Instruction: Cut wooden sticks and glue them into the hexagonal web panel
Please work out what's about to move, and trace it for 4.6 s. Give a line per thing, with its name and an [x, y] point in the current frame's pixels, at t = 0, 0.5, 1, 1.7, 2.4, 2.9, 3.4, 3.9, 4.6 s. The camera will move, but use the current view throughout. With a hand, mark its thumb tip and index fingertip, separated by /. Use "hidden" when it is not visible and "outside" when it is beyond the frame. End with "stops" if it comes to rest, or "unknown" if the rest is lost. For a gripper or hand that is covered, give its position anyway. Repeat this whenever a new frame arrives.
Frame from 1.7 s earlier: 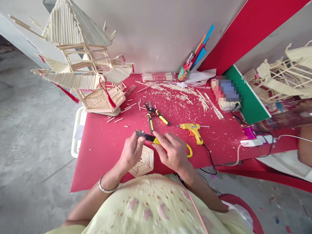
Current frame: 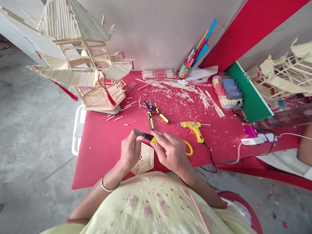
yellow utility knife: [153, 139] [152, 139] [152, 139] [153, 138] [152, 138] [165, 129] [187, 114] stops
red and yellow scissors: [189, 147] [189, 147] [189, 147] [189, 147] [189, 147] [189, 147] [189, 147] [170, 146] [156, 148]
short wooden stick: hidden hidden hidden hidden hidden [140, 132] [133, 128] [137, 132] [136, 135]
left hand: [141, 135]/[140, 139] [139, 135]/[142, 137] [139, 135]/[142, 137] [139, 135]/[138, 142] [138, 133]/[140, 140] [138, 132]/[142, 138] [134, 128]/[136, 132] [138, 132]/[139, 135] [141, 137]/[142, 137]
right hand: [153, 143]/[151, 132] [152, 143]/[150, 131] [152, 142]/[150, 131] [152, 143]/[152, 131] [152, 143]/[150, 132] [165, 130]/[164, 121] [179, 136]/[175, 125] [166, 155]/[169, 137] [151, 155]/[152, 136]

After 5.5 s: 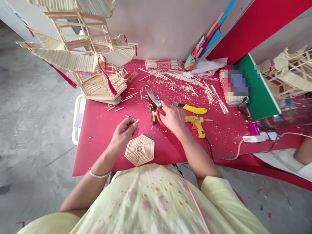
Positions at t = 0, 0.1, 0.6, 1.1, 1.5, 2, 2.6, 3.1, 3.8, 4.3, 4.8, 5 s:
short wooden stick: [136, 122] [136, 124] [134, 124] [136, 135] [137, 136] stops
left hand: [139, 124]/[138, 125] [137, 125]/[135, 125] [135, 123]/[134, 124] [133, 136]/[133, 138] [131, 137]/[132, 139] [132, 140]/[132, 142] [133, 140]/[132, 142] [132, 140]/[132, 142] [133, 140]/[132, 142] [133, 140]/[131, 141] stops
right hand: [158, 113]/[161, 103] [160, 107]/[162, 98] [138, 127]/[136, 127] [136, 134]/[136, 137] [146, 134]/[143, 134] [146, 138]/[144, 137] stops

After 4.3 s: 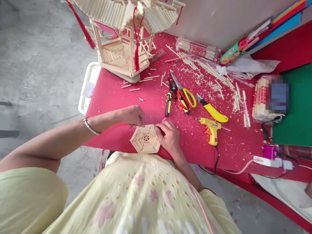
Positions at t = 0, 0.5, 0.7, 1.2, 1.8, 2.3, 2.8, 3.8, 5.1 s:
red and yellow scissors: [183, 94] [183, 94] [183, 94] [183, 94] [183, 94] [183, 94] [183, 94] [179, 89] [163, 116]
short wooden stick: [148, 125] [147, 126] [147, 125] [147, 126] [135, 117] [131, 120] [147, 111] [135, 94] [124, 91]
hexagonal stick web panel: [146, 138] [146, 139] [146, 139] [146, 139] [145, 139] [148, 141] [157, 129] [147, 100] [132, 91]
left hand: [142, 126]/[140, 127] [141, 126]/[139, 128] [141, 126]/[138, 128] [141, 126]/[139, 127] [133, 122]/[131, 125] [131, 124]/[130, 123] [148, 124]/[149, 120] [140, 106]/[141, 102] [131, 102]/[131, 98]
right hand: [156, 128]/[154, 126] [156, 128]/[154, 127] [156, 128]/[154, 127] [156, 128]/[154, 127] [156, 128]/[154, 127] [159, 133]/[158, 130] [174, 126]/[172, 122] [181, 94]/[184, 87] [158, 123]/[163, 105]

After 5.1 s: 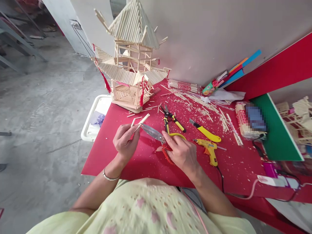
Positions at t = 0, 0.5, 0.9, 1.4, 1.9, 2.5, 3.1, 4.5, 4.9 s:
red and yellow scissors: [164, 140] [164, 142] [164, 144] [170, 146] [174, 169] stops
short wooden stick: [133, 122] [132, 122] [132, 123] [131, 123] [138, 138] [145, 131] [150, 136] [150, 138] [149, 139]
hexagonal stick web panel: [140, 123] [137, 123] [138, 123] [140, 124] [149, 150] stops
left hand: [138, 130]/[139, 127] [137, 130]/[139, 127] [137, 130]/[139, 128] [137, 130]/[136, 127] [140, 145]/[138, 145] [147, 133]/[144, 135] [149, 139]/[146, 139] [145, 138]/[145, 141] [145, 138]/[146, 140]
right hand: [160, 147]/[163, 131] [159, 149]/[161, 134] [158, 150]/[162, 136] [164, 154]/[168, 138] [180, 172]/[173, 167] [160, 148]/[160, 142] [160, 147]/[160, 142] stops

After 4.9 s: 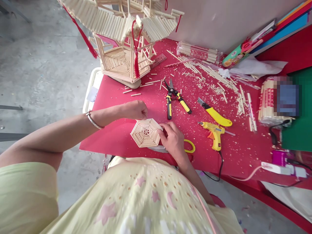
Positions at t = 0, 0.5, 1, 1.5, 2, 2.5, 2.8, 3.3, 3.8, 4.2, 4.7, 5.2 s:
yellow utility knife: [214, 114] [214, 114] [214, 114] [214, 114] [214, 114] [214, 114] [214, 114] [214, 114] [214, 108] [192, 116] [180, 123] [181, 122]
short wooden stick: [148, 119] [148, 119] [148, 119] [147, 119] [148, 114] [158, 125] [162, 128] [158, 120] [169, 114] [168, 109] [162, 113] [163, 113]
left hand: [142, 118]/[144, 121] [143, 118]/[144, 120] [142, 118]/[143, 120] [142, 118]/[143, 120] [150, 114]/[147, 116] [160, 128]/[164, 122] [159, 129]/[159, 132] [158, 121]/[158, 122] [171, 116]/[170, 118] [171, 109]/[169, 113] [169, 112]/[165, 116] [171, 115]/[166, 119]
right hand: [159, 129]/[159, 126] [159, 129]/[159, 125] [158, 130]/[159, 126] [158, 130]/[159, 126] [157, 128]/[159, 122] [160, 132]/[163, 136] [171, 140]/[167, 136] [186, 159]/[174, 143] [214, 112]/[215, 104] [194, 124]/[195, 102] [184, 129]/[178, 114] [186, 127]/[178, 113]

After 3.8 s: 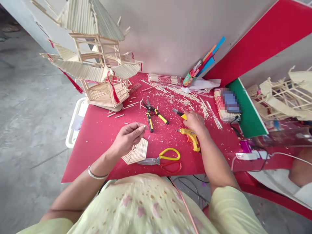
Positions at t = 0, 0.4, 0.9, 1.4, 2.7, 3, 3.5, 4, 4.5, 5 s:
yellow utility knife: [185, 116] [163, 125] [157, 132] [157, 132] [186, 116] stops
short wooden stick: [144, 127] [143, 123] [139, 127] [139, 127] [132, 131] [133, 134] stops
yellow hot glue gun: [192, 136] [192, 136] [192, 136] [192, 136] [186, 127] [149, 121] [151, 128] [151, 133] stops
left hand: [145, 128]/[146, 130] [144, 123]/[145, 126] [143, 125]/[142, 129] [144, 127]/[143, 131] [127, 131]/[126, 131] [130, 133]/[131, 134] [127, 136]/[127, 137] [128, 137]/[128, 138] [132, 136]/[126, 137] [131, 137]/[126, 137]
right hand: [185, 119]/[185, 114] [166, 131]/[161, 115] [159, 137]/[153, 126] [162, 134]/[153, 125] [173, 137]/[176, 137] [135, 132]/[139, 132] [139, 136]/[141, 138] [141, 141]/[143, 142] stops

